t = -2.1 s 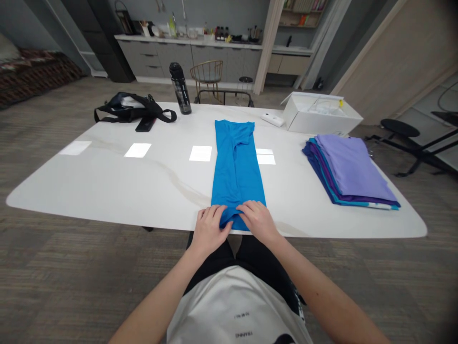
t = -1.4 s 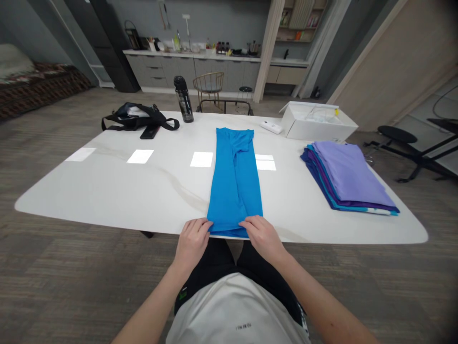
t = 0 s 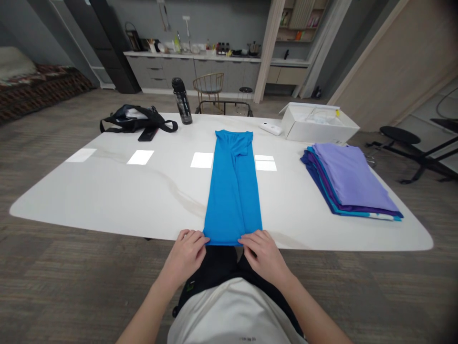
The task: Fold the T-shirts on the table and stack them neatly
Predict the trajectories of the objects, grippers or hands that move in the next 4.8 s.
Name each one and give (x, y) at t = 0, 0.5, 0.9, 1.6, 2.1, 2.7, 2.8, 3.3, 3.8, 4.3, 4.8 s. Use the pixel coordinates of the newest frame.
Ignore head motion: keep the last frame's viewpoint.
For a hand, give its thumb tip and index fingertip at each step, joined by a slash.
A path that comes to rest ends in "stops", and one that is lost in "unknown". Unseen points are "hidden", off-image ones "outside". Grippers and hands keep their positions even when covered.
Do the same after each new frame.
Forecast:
left hand: (203, 244)/(210, 242) (229, 224)/(232, 208) (231, 197)/(233, 184) (230, 169)/(228, 161) (231, 169)/(227, 162) (231, 170)/(228, 161) (232, 168)/(229, 159) (236, 167)/(234, 159) stops
right hand: (246, 246)/(238, 244) (239, 233)/(234, 227) (238, 202)/(234, 199) (235, 170)/(235, 163) (234, 160)/(235, 162) (238, 159)/(239, 162) (239, 160)/(239, 162) (239, 160)/(238, 157) (245, 153)/(244, 154) (246, 146)/(248, 150) (247, 142)/(248, 145)

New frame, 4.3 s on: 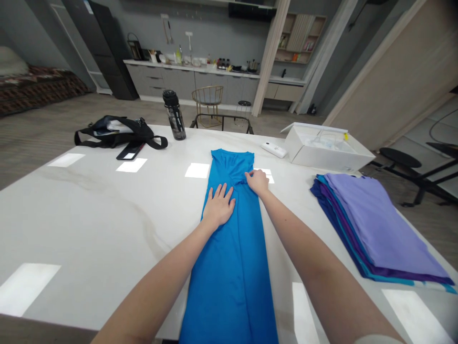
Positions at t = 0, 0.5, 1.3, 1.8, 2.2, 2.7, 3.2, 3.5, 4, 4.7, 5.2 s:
bright blue T-shirt: (232, 237) (232, 232) (232, 232) (233, 236) (229, 240) (232, 239) (232, 244) (231, 244) (234, 243) (234, 214) (234, 214)
left hand: (234, 199)/(232, 188) (234, 199)/(233, 187) (234, 199)/(233, 187) (234, 199)/(232, 187) (232, 203)/(236, 194) (225, 301)/(237, 284) (175, 314)/(198, 314) (181, 338)/(197, 335) (197, 309)/(204, 302) (217, 234)/(216, 220) (210, 236)/(210, 232)
right hand: (246, 172)/(249, 176) (247, 166)/(249, 169) (248, 163)/(251, 162) (235, 177)/(236, 168) (233, 235)/(228, 220) (245, 314)/(235, 301) (278, 326)/(263, 322) outside/(268, 337) (280, 324)/(266, 319) (253, 245)/(253, 236) (257, 247)/(263, 242)

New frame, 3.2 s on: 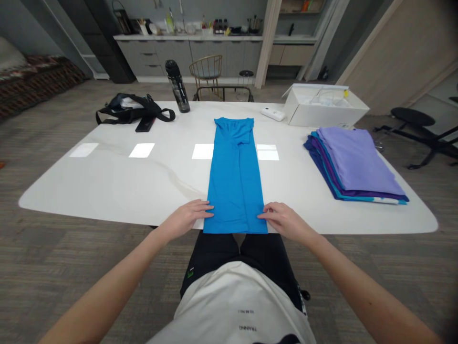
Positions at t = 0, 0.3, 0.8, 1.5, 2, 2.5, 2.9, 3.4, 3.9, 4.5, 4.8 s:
bright blue T-shirt: (235, 176) (234, 175) (235, 172) (236, 160) (236, 161) (236, 158) (236, 156) (236, 157) (235, 148) (235, 144) (235, 144)
left hand: (199, 214)/(214, 216) (205, 224)/(214, 225) (213, 206)/(217, 206) (224, 173)/(222, 167) (218, 173)/(218, 173) (217, 170)/(216, 172) (218, 165)/(220, 166) (223, 169)/(220, 171) (224, 140)/(227, 141) (223, 115)/(222, 113) (222, 114)/(220, 112)
right hand: (266, 218)/(257, 219) (269, 226)/(260, 224) (266, 213)/(258, 214) (251, 179)/(251, 176) (254, 184)/(260, 182) (260, 175)/(261, 175) (257, 171)/(255, 169) (254, 173)/(255, 171) (258, 146)/(258, 147) (246, 117)/(246, 118) (248, 117)/(248, 118)

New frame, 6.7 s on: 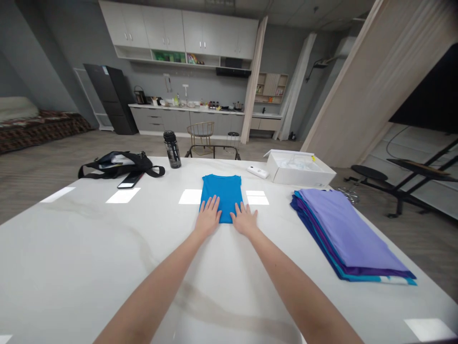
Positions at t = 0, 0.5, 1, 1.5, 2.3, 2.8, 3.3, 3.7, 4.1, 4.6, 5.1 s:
bright blue T-shirt: (223, 199) (223, 200) (223, 200) (223, 202) (228, 264) (227, 264) (228, 265) (228, 264) (228, 264) (227, 252) (227, 253)
left hand: (222, 212)/(220, 199) (219, 226)/(215, 215) (200, 229)/(205, 222) (194, 227)/(199, 227) (198, 277)/(201, 267) (206, 216)/(198, 218) (208, 220)/(200, 221) (210, 219)/(204, 222) (207, 217)/(203, 219) (208, 205)/(204, 207) (208, 204)/(207, 205)
right hand: (231, 212)/(235, 203) (233, 225)/(236, 214) (245, 230)/(246, 221) (249, 226)/(247, 225) (264, 275)/(261, 274) (243, 219)/(248, 219) (242, 222)/(252, 223) (241, 223)/(248, 222) (242, 219)/(248, 221) (240, 207)/(243, 209) (241, 208)/(243, 200)

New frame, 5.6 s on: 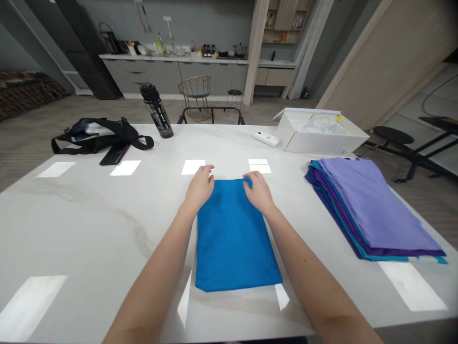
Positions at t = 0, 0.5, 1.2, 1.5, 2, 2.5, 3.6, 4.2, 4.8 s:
left hand: (213, 177)/(215, 169) (229, 191)/(226, 179) (223, 260)/(228, 238) (200, 288)/(195, 264) (205, 292)/(207, 263) (205, 288)/(199, 257) (206, 293)/(197, 301) (198, 283)/(188, 302) (196, 277)/(187, 299)
right hand: (244, 183)/(242, 176) (236, 190)/(239, 178) (252, 250)/(251, 228) (276, 280)/(279, 275) (277, 287)/(273, 275) (276, 284)/(282, 287) (276, 290)/(280, 288) (273, 277)/(288, 298) (275, 278)/(285, 294)

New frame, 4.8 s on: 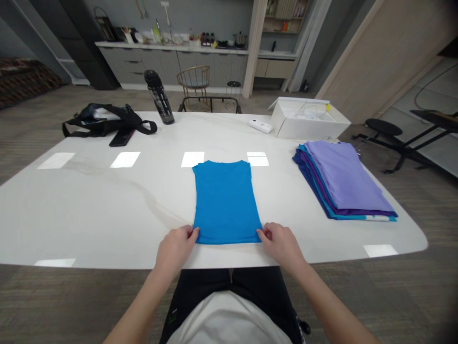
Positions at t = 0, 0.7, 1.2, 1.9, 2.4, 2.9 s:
bright blue T-shirt: (225, 203) (227, 205) (232, 198) outside (377, 182) (344, 182)
left hand: (197, 228)/(190, 242) (207, 167)/(201, 163) (215, 158)/(214, 159) (437, 142)/(419, 138) (356, 142)/(348, 140) (333, 142)/(336, 131)
right hand: (260, 229)/(267, 240) (241, 167)/(249, 163) (255, 160)/(261, 160) outside (431, 138)/(433, 134) (360, 143)/(366, 136)

